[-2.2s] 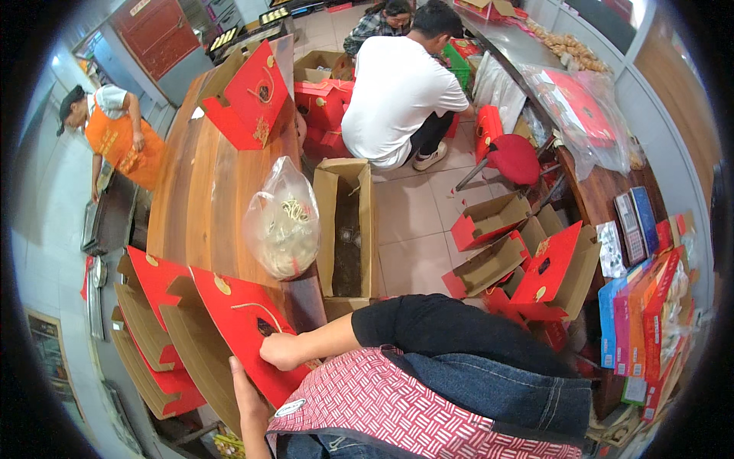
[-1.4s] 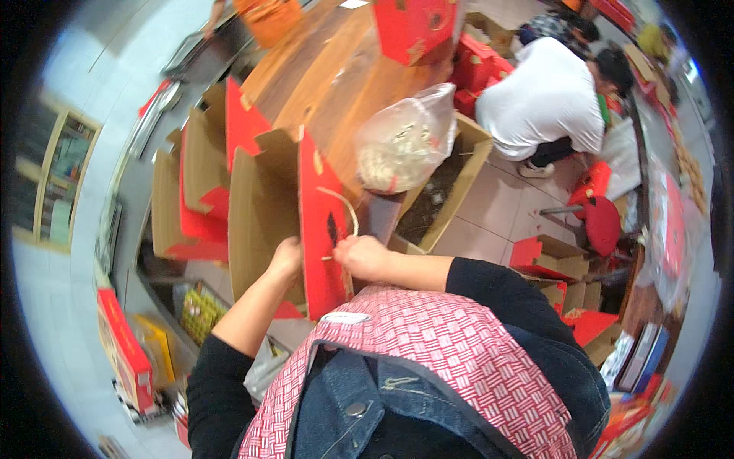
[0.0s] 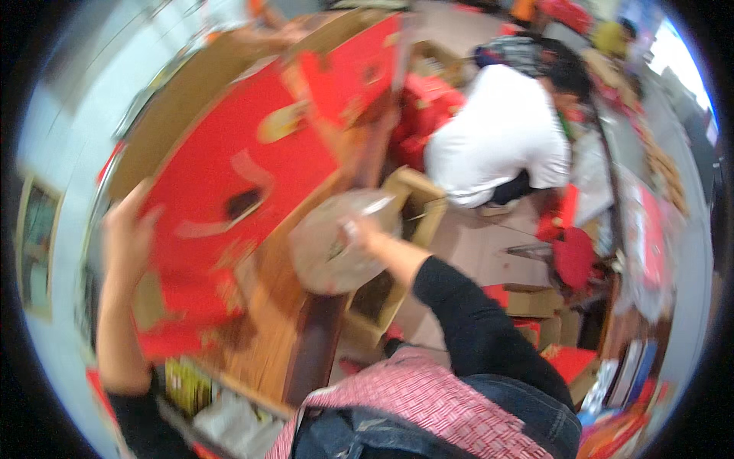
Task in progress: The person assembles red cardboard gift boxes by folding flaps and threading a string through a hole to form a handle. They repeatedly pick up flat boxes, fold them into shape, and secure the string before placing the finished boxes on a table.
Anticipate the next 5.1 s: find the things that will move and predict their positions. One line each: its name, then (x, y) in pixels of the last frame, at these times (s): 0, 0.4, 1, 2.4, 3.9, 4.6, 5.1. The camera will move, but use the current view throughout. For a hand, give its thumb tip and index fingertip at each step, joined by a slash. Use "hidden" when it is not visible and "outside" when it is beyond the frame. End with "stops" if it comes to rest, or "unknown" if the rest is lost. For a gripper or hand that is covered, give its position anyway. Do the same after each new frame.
red cardboard gift box: (224, 172) (223, 302) (251, 420) (265, 452) (264, 422) (260, 398) (267, 401)
cream rope handle: (235, 212) (216, 318) (218, 423) hidden hidden hidden hidden
cream rope handle: hidden hidden (322, 377) (360, 417) (273, 382) (296, 361) (351, 357)
right hand: (337, 221)/(335, 224) (319, 182)/(324, 177) (309, 378)/(311, 376) (372, 390)/(361, 384) (274, 383)/(277, 383) (313, 366)/(311, 363) (423, 356)/(423, 355)

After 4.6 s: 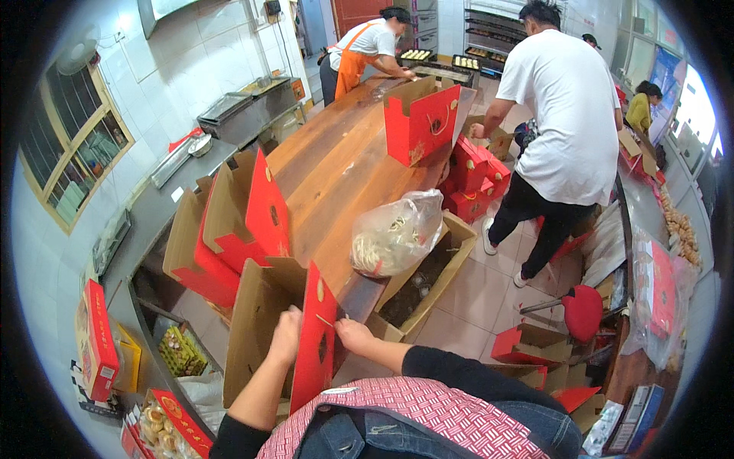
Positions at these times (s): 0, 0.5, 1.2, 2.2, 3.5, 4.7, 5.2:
red cardboard gift box: (287, 335) (296, 327) (276, 337) (283, 327) (282, 318) (348, 153) (344, 177)
red cardboard gift box: (249, 212) (249, 212) (249, 212) (249, 212) (249, 212) (249, 212) (254, 237)
cream rope handle: (328, 322) (371, 329) (337, 308) (334, 306) (336, 319) (360, 170) (355, 185)
left hand: (308, 322)/(306, 325) (294, 345)/(302, 334) (299, 363)/(307, 358) (299, 351)/(309, 356) (306, 344)/(298, 343) (327, 152)/(326, 145) (238, 243)/(233, 228)
right hand: (341, 331)/(340, 329) (440, 344)/(440, 346) (366, 331)/(363, 329) (315, 356)/(316, 354) (332, 366)/(325, 359) (391, 238)/(391, 235) (412, 187)/(419, 190)

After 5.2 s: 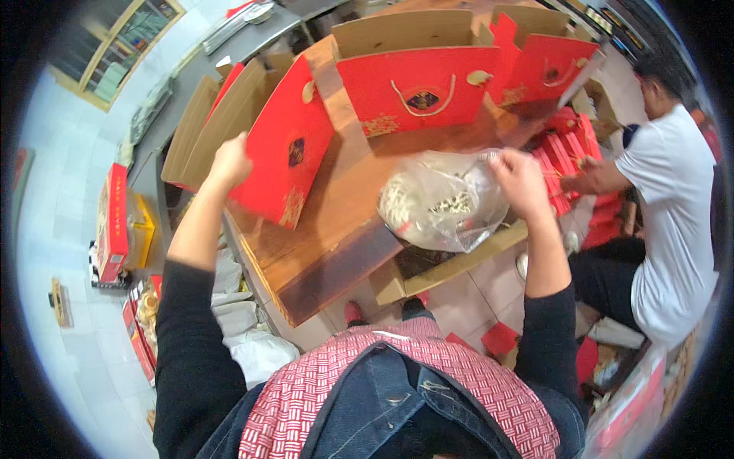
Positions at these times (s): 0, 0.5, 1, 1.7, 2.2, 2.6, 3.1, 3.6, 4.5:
red cardboard gift box: (273, 143) (252, 226) (252, 226) (252, 226) (252, 226) (257, 232) (256, 234) (261, 230) (263, 227)
cream rope handle: hidden (282, 272) (299, 335) (245, 356) (326, 215) (339, 223) (292, 213) (296, 208) (291, 204)
cream rope handle: hidden (330, 270) (281, 326) (167, 336) (149, 187) hidden hidden hidden (233, 218)
left hand: (242, 159)/(241, 137) (264, 303)/(284, 293) (291, 331)/(298, 339) (168, 325)/(178, 334) (161, 184)/(171, 183) (279, 212)/(285, 210) (281, 213)/(287, 210) (287, 207)/(293, 207) (243, 216)/(254, 219)
right hand: (491, 162)/(497, 168) (297, 298)/(307, 289) (301, 338)/(304, 340) (297, 330)/(300, 318) (394, 225)/(394, 226) (298, 219)/(300, 219) (294, 218)/(296, 217) (297, 217)/(299, 213) (300, 230)/(305, 229)

